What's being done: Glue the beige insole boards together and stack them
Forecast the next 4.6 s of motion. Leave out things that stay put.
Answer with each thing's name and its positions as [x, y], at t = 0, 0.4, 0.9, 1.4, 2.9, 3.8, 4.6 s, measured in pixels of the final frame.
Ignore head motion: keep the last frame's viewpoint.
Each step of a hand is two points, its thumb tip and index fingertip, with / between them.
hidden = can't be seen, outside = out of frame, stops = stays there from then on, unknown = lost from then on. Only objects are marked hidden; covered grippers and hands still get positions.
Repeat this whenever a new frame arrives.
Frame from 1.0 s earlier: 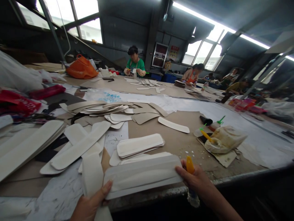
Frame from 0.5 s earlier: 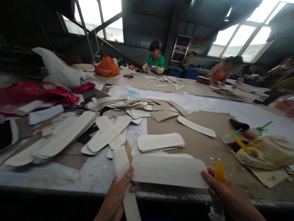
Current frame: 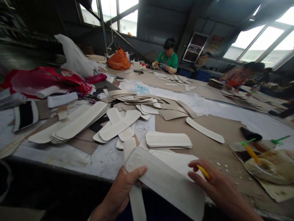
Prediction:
yellow-handled glue brush: [205, 174] [167, 168] [195, 177] [188, 164] hidden [241, 187] [186, 167]
bunch of thin white strips: [133, 172] [139, 178] [136, 180] [144, 173] hidden [131, 165] [142, 157]
beige insole board: [165, 182] [174, 198] [166, 185] [172, 188] [192, 127] [168, 139] [168, 139]
left hand: [147, 165]/[146, 165] [155, 178]/[158, 163] [147, 166]/[147, 166] [158, 167]/[156, 167] [187, 163]/[177, 154] [147, 160]/[145, 169] [152, 163]/[150, 171]
right hand: [191, 173]/[189, 170] [156, 169]/[166, 177] [180, 179]/[189, 186] [178, 160]/[184, 170] unknown

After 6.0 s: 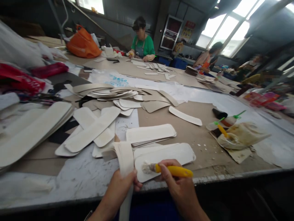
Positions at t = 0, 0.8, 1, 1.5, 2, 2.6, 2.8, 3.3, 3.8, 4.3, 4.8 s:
yellow-handled glue brush: [167, 169] [201, 163] [187, 177] [167, 187] [174, 193] [172, 159] [161, 154] [154, 151] [154, 152] [171, 155] [190, 150]
bunch of thin white strips: [124, 167] [125, 167] [118, 168] [139, 183] [144, 182] [121, 171] [123, 167] [122, 164] [123, 163] [124, 162] [126, 161]
thin white strip: hidden hidden hidden hidden [160, 171] [177, 176] [175, 171] [168, 164] [166, 164] [165, 163] [160, 162]
left hand: [137, 168]/[138, 181] [139, 169]/[137, 183] [137, 169]/[135, 182] [158, 190]/[157, 202] [163, 190]/[161, 194] [138, 169]/[136, 171] [138, 167]/[137, 171] [137, 166]/[137, 171] [140, 163]/[137, 169] [141, 163]/[136, 172] [141, 165]/[136, 175]
right hand: [160, 167]/[159, 168] [192, 161]/[190, 160] [183, 171]/[178, 174] [148, 182]/[153, 182] [161, 175]/[158, 177] [165, 171]/[172, 173] [156, 167]/[164, 167] [155, 161]/[161, 159] [155, 162]/[161, 159] [170, 164]/[174, 163] [186, 151]/[187, 155]

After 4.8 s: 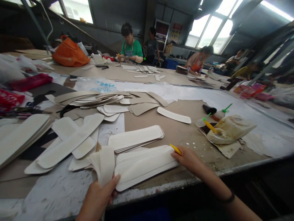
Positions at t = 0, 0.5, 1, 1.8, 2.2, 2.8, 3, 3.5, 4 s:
yellow-handled glue brush: [177, 150] [173, 152] [184, 154] [190, 175] [189, 177] [184, 162] [179, 154] [172, 143] [181, 155]
bunch of thin white strips: [105, 171] [106, 170] [102, 176] [87, 188] [87, 191] [85, 168] [86, 162] [86, 159] [87, 166]
beige insole board: [146, 167] [146, 167] [146, 170] [138, 180] [138, 178] [132, 160] [130, 154] [131, 146] [133, 156]
thin white strip: [147, 166] [144, 168] [146, 170] [144, 174] [144, 173] [135, 159] [133, 155] [137, 148] [138, 156]
left hand: [121, 173]/[117, 185] [123, 173]/[118, 187] [121, 175]/[116, 191] [106, 183]/[105, 190] [105, 182]/[107, 185] [104, 164]/[102, 177] [103, 157]/[101, 174] [103, 153]/[102, 161] [104, 163]/[103, 167]
right hand: [173, 152]/[175, 156] [174, 154]/[174, 154] [180, 152]/[179, 156] [171, 163]/[181, 171] [173, 161]/[181, 172] [169, 144]/[172, 153] [164, 142]/[169, 148] [158, 140]/[168, 146] [162, 145]/[172, 154]

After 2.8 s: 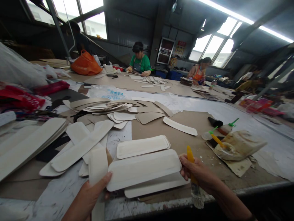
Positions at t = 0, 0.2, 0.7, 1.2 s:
yellow-handled glue brush: [193, 176] [188, 167] [180, 155] [190, 168]
bunch of thin white strips: [98, 174] [99, 169] [99, 165] [99, 173]
beige insole board: [144, 169] [143, 164] [145, 157] [147, 166]
thin white strip: [144, 169] [143, 165] [146, 157] [148, 166]
left hand: [115, 171]/[112, 185] [115, 165]/[111, 182] [115, 160]/[112, 168] [115, 170]/[113, 175]
right hand: [178, 156]/[180, 166] [173, 153]/[177, 160] [166, 151]/[175, 158] [172, 157]/[181, 167]

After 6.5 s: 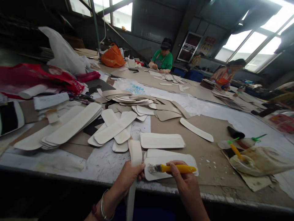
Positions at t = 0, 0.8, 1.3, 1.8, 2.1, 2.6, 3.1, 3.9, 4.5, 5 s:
yellow-handled glue brush: [172, 168] [190, 177] [182, 175] [213, 172] [196, 172] [171, 174] [174, 186] [167, 161] [162, 159] [195, 164]
bunch of thin white strips: [135, 160] [137, 159] [137, 160] [136, 159] [136, 158] [141, 165] [146, 175] [135, 163] [138, 160] [140, 159]
thin white strip: hidden hidden hidden hidden hidden hidden [169, 168] [185, 179] [179, 171] [171, 168]
right hand: [173, 165]/[170, 166] [187, 176]/[183, 172] [178, 172]/[175, 170] [209, 169]/[207, 167] [195, 171]/[192, 166] [160, 163]/[160, 169] [165, 168]/[162, 170] [162, 169]/[170, 169] [160, 167]/[164, 169] [189, 168]/[193, 173]

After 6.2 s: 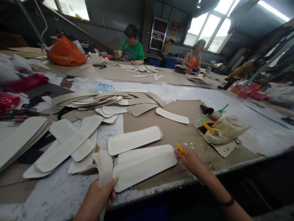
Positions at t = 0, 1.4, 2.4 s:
yellow-handled glue brush: [181, 150] [182, 171] [180, 172]
bunch of thin white strips: [105, 172] [87, 183] [87, 188]
beige insole board: [145, 168] [134, 177] [133, 180]
thin white strip: [145, 168] [138, 173] [140, 176]
left hand: [120, 175]/[114, 192] [102, 184]/[96, 203] [103, 184]/[100, 197]
right hand: [176, 149]/[176, 154] [170, 156]/[172, 166] [168, 158]/[170, 167]

